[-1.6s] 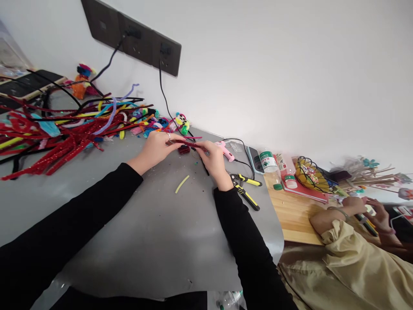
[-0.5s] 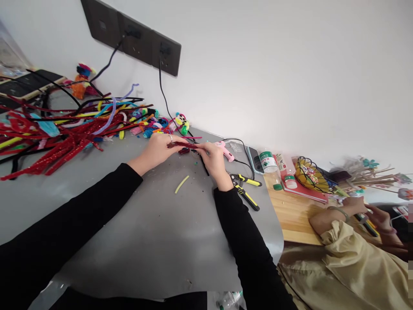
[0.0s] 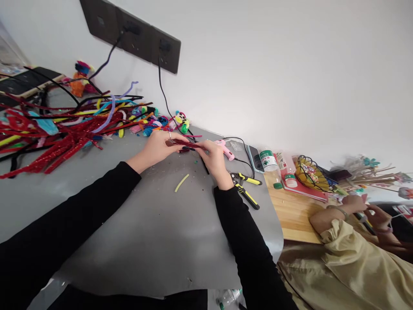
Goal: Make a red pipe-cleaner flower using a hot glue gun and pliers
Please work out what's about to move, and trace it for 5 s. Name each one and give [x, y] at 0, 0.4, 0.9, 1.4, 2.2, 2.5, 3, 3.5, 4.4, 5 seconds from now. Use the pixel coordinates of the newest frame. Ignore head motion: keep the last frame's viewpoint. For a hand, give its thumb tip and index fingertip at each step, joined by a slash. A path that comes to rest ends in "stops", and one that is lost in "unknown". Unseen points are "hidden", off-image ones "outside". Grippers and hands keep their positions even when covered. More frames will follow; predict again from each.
short red pipe-cleaner piece: [185, 144] [185, 144] [184, 142] [179, 137] [176, 154] [176, 169] [168, 165] [168, 165] [165, 164] [169, 152]
yellow and black pliers: [241, 185] [241, 185] [241, 185] [241, 185] [239, 185] [268, 183] [194, 184] [188, 188] [208, 176] [238, 172]
left hand: [186, 145]/[188, 143] [186, 145]/[188, 143] [190, 144]/[188, 139] [184, 130]/[182, 135] [183, 154]/[183, 151] [178, 170]/[180, 165] [167, 164]/[171, 162] [167, 165]/[172, 161] [172, 170]/[174, 159] [178, 156]/[178, 152]
right hand: [195, 146]/[191, 147] [194, 147]/[191, 148] [189, 146]/[188, 148] [232, 147]/[236, 134] [240, 188]/[239, 173] [256, 184]/[265, 162] [193, 194]/[196, 170] [185, 196]/[189, 180] [202, 183]/[208, 171] [231, 177]/[239, 165]

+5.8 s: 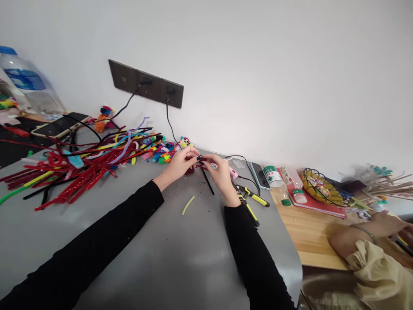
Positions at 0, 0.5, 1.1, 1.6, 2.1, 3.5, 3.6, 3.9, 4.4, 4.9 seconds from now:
short red pipe-cleaner piece: [197, 158] [199, 160] [198, 160] [199, 161] [197, 162] [190, 157] [188, 157] [186, 160] [189, 158] [186, 156]
pink hot glue gun: [232, 172] [232, 172] [232, 172] [232, 172] [232, 172] [232, 172] [221, 165] [221, 166] [222, 150] [222, 150]
left hand: [201, 157]/[197, 157] [198, 160]/[199, 161] [198, 162]/[200, 161] [198, 163]/[200, 163] [196, 164]/[200, 164] [195, 160]/[193, 158] [194, 161]/[192, 158] [192, 164]/[189, 160] [193, 165]/[189, 158] [186, 155]/[183, 151]
right hand: [203, 162]/[200, 159] [206, 161]/[202, 158] [206, 163]/[201, 161] [204, 164]/[201, 162] [204, 165]/[201, 165] [225, 164]/[227, 159] [222, 168]/[227, 166] [225, 172]/[226, 167] [226, 160]/[232, 153] [224, 158]/[234, 154]

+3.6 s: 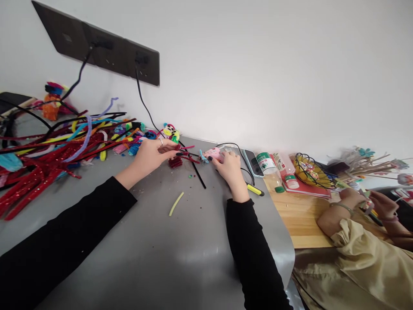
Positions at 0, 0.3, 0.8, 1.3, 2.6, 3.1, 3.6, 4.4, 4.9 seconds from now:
pink hot glue gun: [214, 154] [212, 154] [208, 138] [207, 138] [198, 140] [198, 142] [200, 140] [206, 141] [206, 141]
left hand: [182, 151]/[179, 149] [179, 155]/[176, 150] [179, 156]/[176, 149] [171, 144]/[167, 141] [173, 146]/[170, 142] [167, 140]/[169, 143] [170, 143]/[168, 144] [174, 145]/[173, 147] [175, 146]/[169, 153]
right hand: [215, 157]/[219, 154] [218, 161]/[218, 156] [218, 149]/[225, 140] [217, 147]/[228, 142] [207, 151]/[219, 143] [207, 151]/[219, 144] [207, 151]/[219, 143] [213, 148]/[222, 154] [212, 148]/[222, 154]

